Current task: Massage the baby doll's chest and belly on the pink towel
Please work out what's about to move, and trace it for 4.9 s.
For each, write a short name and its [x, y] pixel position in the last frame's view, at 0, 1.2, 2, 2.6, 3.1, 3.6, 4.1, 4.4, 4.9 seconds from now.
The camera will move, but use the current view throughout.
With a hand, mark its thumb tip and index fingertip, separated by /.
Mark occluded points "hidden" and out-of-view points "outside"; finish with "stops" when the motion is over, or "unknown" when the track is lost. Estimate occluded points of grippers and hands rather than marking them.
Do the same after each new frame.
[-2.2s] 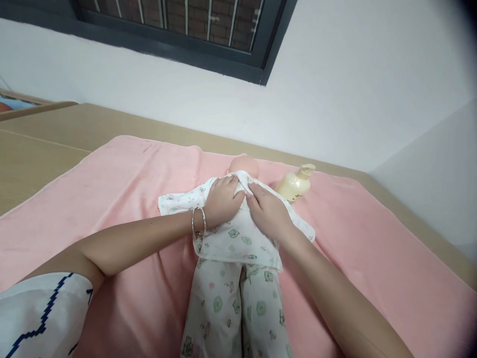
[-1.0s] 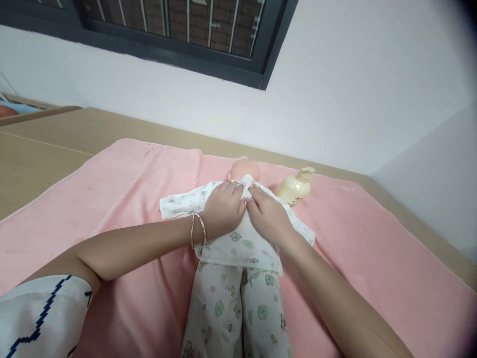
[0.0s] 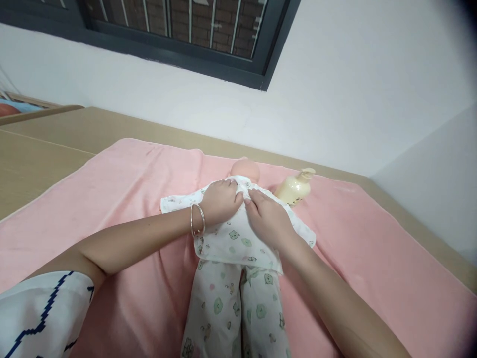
right hand: [248, 198]/[244, 191] [250, 196]/[248, 187] [249, 196]/[245, 188] [247, 196]/[245, 184] stops

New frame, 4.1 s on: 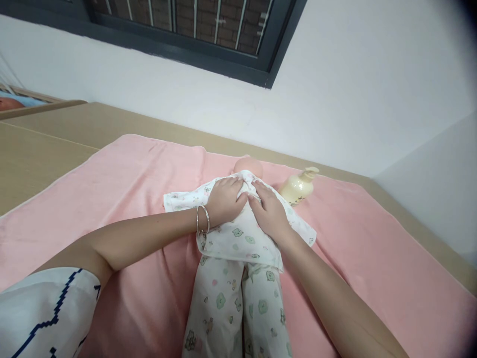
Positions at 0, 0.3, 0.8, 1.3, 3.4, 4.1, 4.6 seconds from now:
left hand: [244, 191]/[245, 188] [245, 196]/[245, 188] [246, 196]/[246, 187] [243, 193]/[244, 179] [262, 167]/[279, 165] [243, 184]/[243, 175] [244, 195]/[245, 182]
right hand: [250, 193]/[249, 180] [250, 196]/[251, 180] [250, 196]/[251, 182] [250, 196]/[247, 179] [254, 197]/[257, 165] [243, 207]/[232, 192] [251, 196]/[246, 184]

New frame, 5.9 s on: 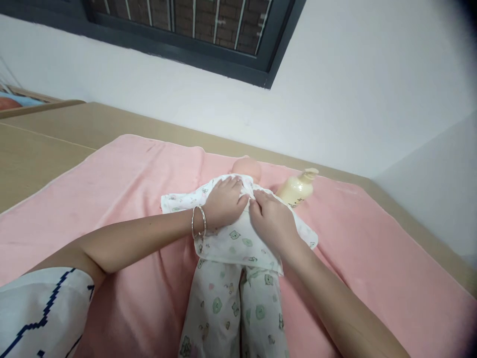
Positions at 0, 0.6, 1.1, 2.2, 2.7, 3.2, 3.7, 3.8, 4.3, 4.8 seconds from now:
left hand: [246, 195]/[245, 184] [248, 199]/[242, 190] [245, 193]/[239, 188] [246, 194]/[243, 181] [246, 196]/[241, 187] [246, 186]/[239, 190] [244, 196]/[240, 195] [240, 190]/[237, 195] [241, 189]/[237, 191] [243, 194]/[240, 190]
right hand: [254, 198]/[248, 198] [251, 196]/[252, 183] [251, 195]/[248, 194] [257, 192]/[250, 191] [254, 193]/[251, 181] [256, 193]/[252, 185] [252, 193]/[249, 188] [253, 199]/[246, 198] [250, 195]/[249, 182] [251, 194]/[249, 185]

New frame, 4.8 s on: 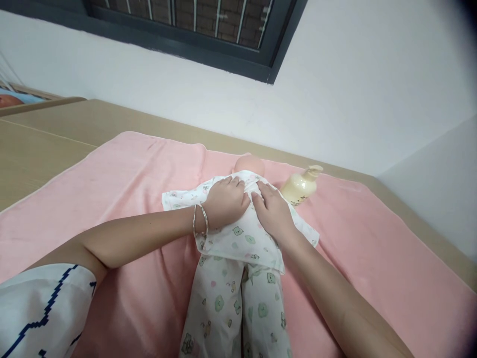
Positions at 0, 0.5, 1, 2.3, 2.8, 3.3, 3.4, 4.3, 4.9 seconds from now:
left hand: [245, 192]/[242, 188] [246, 198]/[244, 194] [246, 188]/[242, 189] [242, 183]/[245, 174] [242, 185]/[244, 173] [282, 148]/[288, 153] [283, 141]/[292, 157] [289, 198]/[311, 202] [247, 171]/[254, 164]
right hand: [253, 192]/[252, 183] [257, 189]/[249, 185] [255, 191]/[254, 180] [254, 194]/[253, 173] [251, 197]/[244, 185] [309, 181]/[312, 156] [308, 180]/[308, 160] [251, 226]/[277, 176] [244, 200]/[250, 173]

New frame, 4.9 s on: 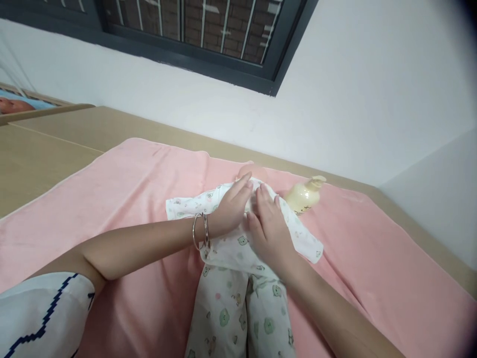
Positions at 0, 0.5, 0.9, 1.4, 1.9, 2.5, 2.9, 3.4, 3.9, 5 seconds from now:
left hand: [252, 180]/[259, 174] [248, 197]/[250, 187] [250, 198]/[254, 190] [249, 199]/[245, 181] [246, 195]/[247, 189] [250, 202]/[249, 192] [252, 200]/[251, 196] [251, 198]/[250, 186] [256, 199]/[248, 194] [256, 201]/[252, 187]
right hand: [249, 210]/[255, 182] [251, 211]/[244, 196] [251, 213]/[251, 197] [255, 210]/[254, 196] [255, 210]/[253, 196] [258, 212]/[253, 200] [261, 205]/[254, 199] [258, 200]/[258, 189] [261, 202]/[254, 198] [261, 200]/[258, 188]

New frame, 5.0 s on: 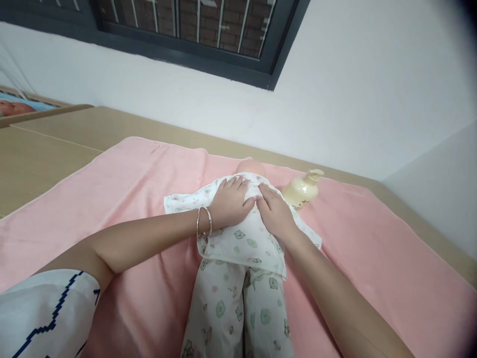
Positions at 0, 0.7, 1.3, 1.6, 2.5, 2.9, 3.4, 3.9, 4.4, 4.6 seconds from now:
left hand: [253, 196]/[249, 182] [252, 201]/[249, 191] [249, 195]/[247, 192] [253, 202]/[251, 188] [249, 193]/[248, 188] [249, 192]/[248, 188] [248, 197]/[247, 191] [252, 203]/[248, 197] [248, 195]/[246, 188] [248, 195]/[245, 188]
right hand: [258, 195]/[255, 183] [257, 196]/[254, 187] [257, 198]/[254, 191] [259, 192]/[252, 197] [254, 196]/[252, 183] [254, 196]/[254, 183] [255, 198]/[252, 188] [258, 192]/[254, 186] stops

